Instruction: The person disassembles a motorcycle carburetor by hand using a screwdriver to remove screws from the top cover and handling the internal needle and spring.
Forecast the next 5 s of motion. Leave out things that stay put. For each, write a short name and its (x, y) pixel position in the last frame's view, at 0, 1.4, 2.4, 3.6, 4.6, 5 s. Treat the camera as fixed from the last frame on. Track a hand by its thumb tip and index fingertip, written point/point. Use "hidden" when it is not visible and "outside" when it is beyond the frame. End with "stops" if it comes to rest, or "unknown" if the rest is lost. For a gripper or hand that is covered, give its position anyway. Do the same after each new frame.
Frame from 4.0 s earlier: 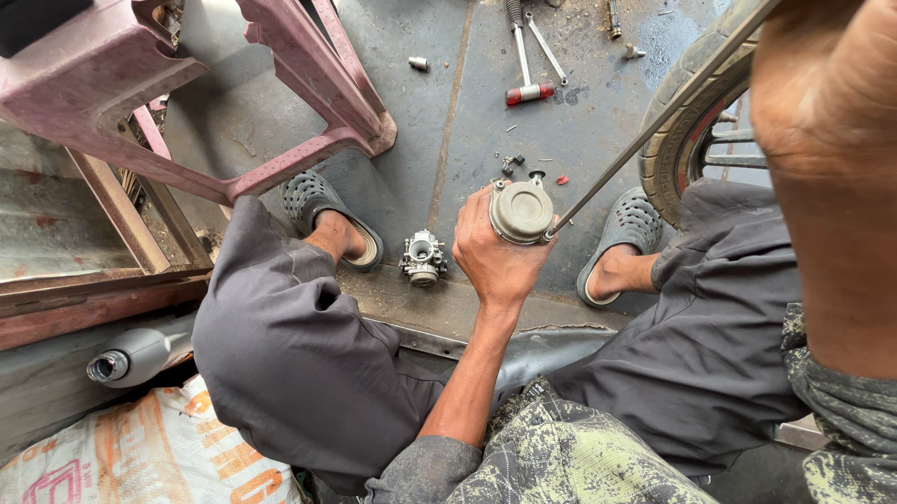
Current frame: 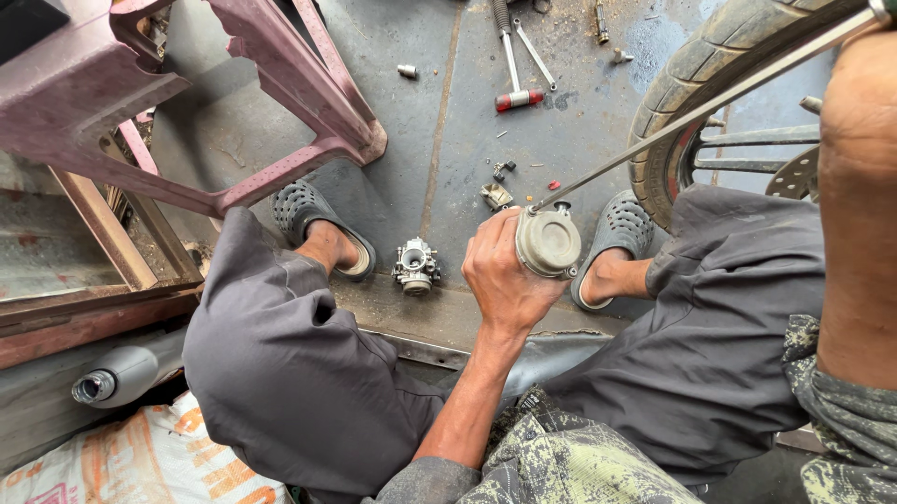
carburetor with round grey top cover: (548, 242) (543, 240) (541, 240) (531, 233) (516, 227) (517, 227)
long green-handled screwdriver: (729, 95) (646, 89) (624, 84) (660, 94) (628, 106) (629, 107)
left hand: (568, 253)/(530, 214) (573, 253)/(534, 216) (572, 251)/(532, 215) (566, 245)/(530, 218) (556, 236)/(517, 218) (558, 237)/(519, 217)
right hand: outside outside (682, 38)/(708, 23) (748, 16)/(723, 25) (692, 52)/(692, 36) (691, 45)/(684, 42)

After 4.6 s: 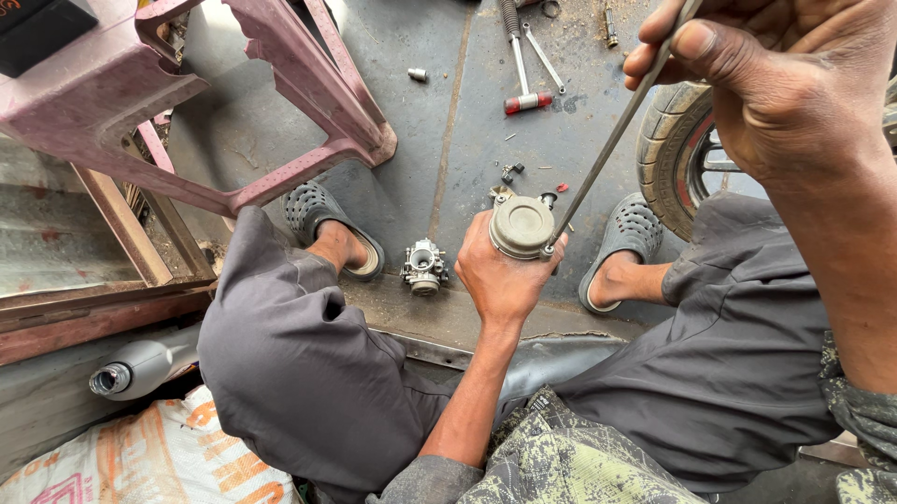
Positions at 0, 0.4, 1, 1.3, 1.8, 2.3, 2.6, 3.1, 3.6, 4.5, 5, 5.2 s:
carburetor with round grey top cover: (523, 227) (523, 227) (526, 227) (526, 227) (527, 227) (531, 229) (531, 228) (537, 228) (542, 243) (521, 283) (542, 159) (574, 88)
long green-handled screwdriver: (634, 106) (634, 107) (638, 107) (634, 108) (638, 111) (646, 114) (645, 116) (666, 120) (642, 109) (543, 315) stops
left hand: (563, 236)/(524, 218) (564, 237)/(526, 217) (564, 240)/(528, 217) (566, 240)/(526, 217) (563, 242)/(528, 217) (570, 243)/(531, 218) (568, 243)/(533, 215) (576, 242)/(536, 217) (587, 260)/(546, 228) (585, 324)/(539, 261) (578, 210)/(537, 61) (593, 105)/outside
right hand: (697, 53)/(697, 37) (696, 46)/(689, 43) (691, 51)/(700, 43) (678, 56)/(681, 37) (675, 52)/(693, 39) (704, 41)/(699, 30) (701, 55)/(705, 51) (762, 33)/(743, 39) (635, 69)/(656, 32) (556, 127)/(561, 125) (686, 189)/(557, 33) (637, 197)/(599, 7)

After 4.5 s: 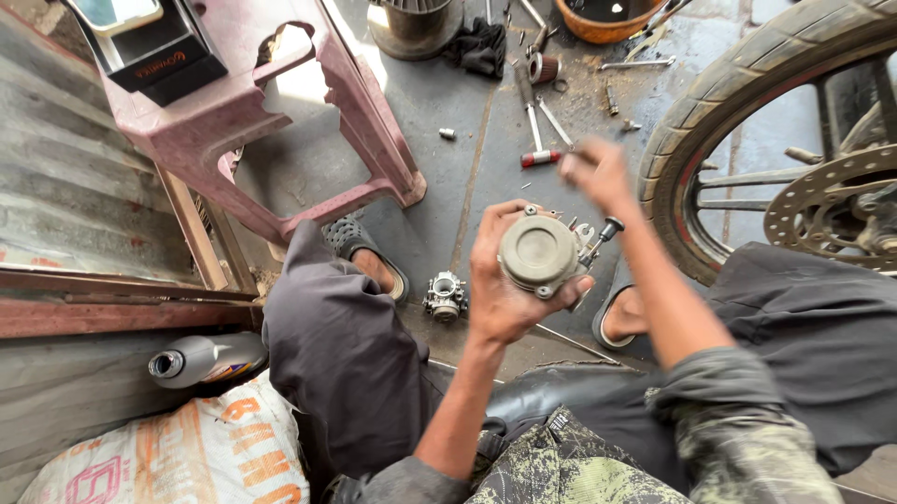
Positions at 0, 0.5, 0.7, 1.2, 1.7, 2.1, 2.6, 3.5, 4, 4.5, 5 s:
carburetor with round grey top cover: (542, 252) (561, 140) (581, 99) (578, 97) (581, 89) (582, 99) (574, 100) (578, 107) stops
left hand: (595, 283)/(557, 234) (588, 164)/(555, 82) (594, 99)/(558, 28) (578, 82)/(544, 23) (563, 56)/(592, 72) (575, 71)/(594, 75) (561, 78)/(588, 64) (563, 69)/(589, 66) (572, 67)/(581, 77) (562, 49)/(582, 72) (569, 70)/(579, 80)
right hand: (563, 164)/(567, 164) (655, 137)/(568, 66) (627, 161)/(595, 55) (569, 175)/(630, 54) (574, 163)/(627, 43) (574, 168)/(629, 51) (570, 159)/(620, 47) (610, 163)/(604, 62) (603, 155)/(606, 69) (602, 169)/(591, 82) (598, 166)/(600, 76)

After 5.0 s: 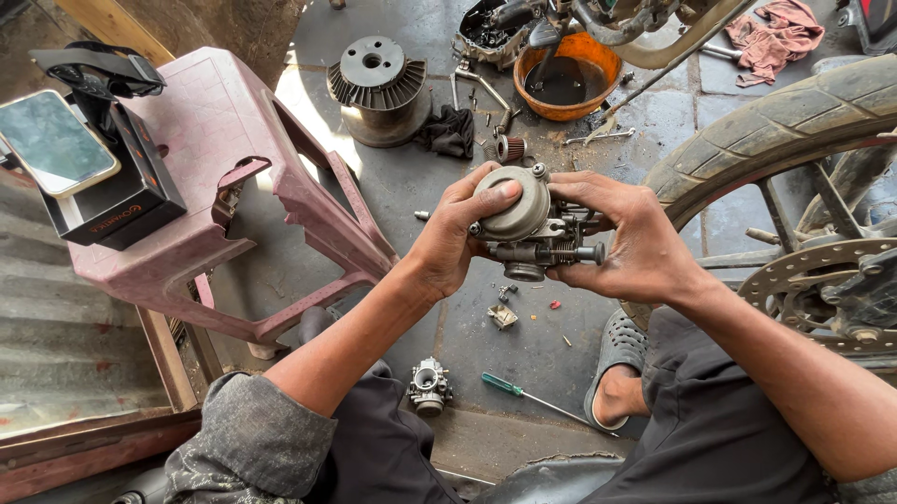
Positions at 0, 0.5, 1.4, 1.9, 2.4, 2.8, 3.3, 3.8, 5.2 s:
carburetor with round grey top cover: (524, 220) (518, 215) (507, 253) (497, 254) (487, 261) stops
left hand: (509, 186)/(524, 182) (505, 178)/(519, 181) (512, 224)/(519, 224) (502, 223)/(510, 221) (491, 232)/(499, 230) stops
right hand: (552, 275)/(542, 187) (551, 266)/(540, 184) (542, 231)/(539, 215) (530, 234)/(528, 214) (525, 239)/(513, 210) (522, 239)/(517, 219) (520, 238)/(516, 216) (520, 226)/(511, 207) (523, 241)/(520, 219)

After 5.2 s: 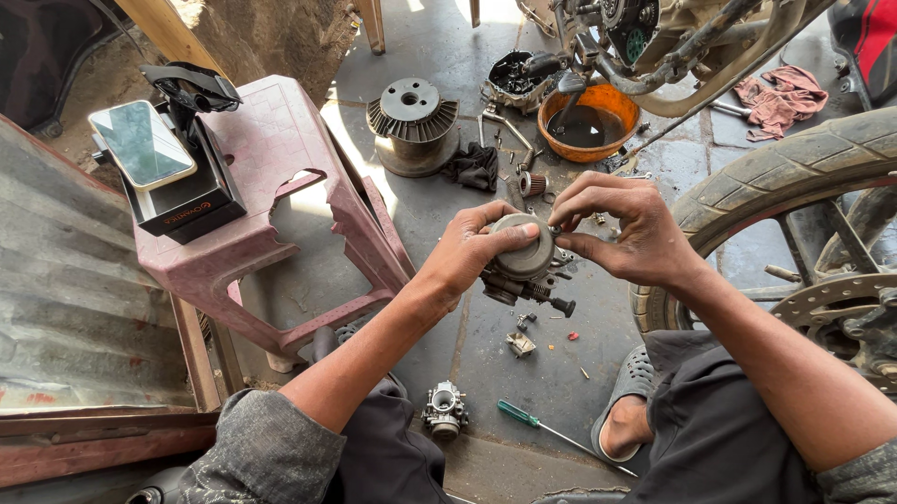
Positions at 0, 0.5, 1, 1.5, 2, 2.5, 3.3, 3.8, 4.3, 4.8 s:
right hand: (558, 243)/(557, 222) (558, 252)/(568, 240) (557, 254)/(558, 238) (560, 251)/(566, 237) (565, 245)/(585, 244) (559, 249)/(582, 246) (551, 250)/(551, 232) (553, 246)/(550, 223) (551, 257)/(547, 239) (551, 242)/(545, 225)

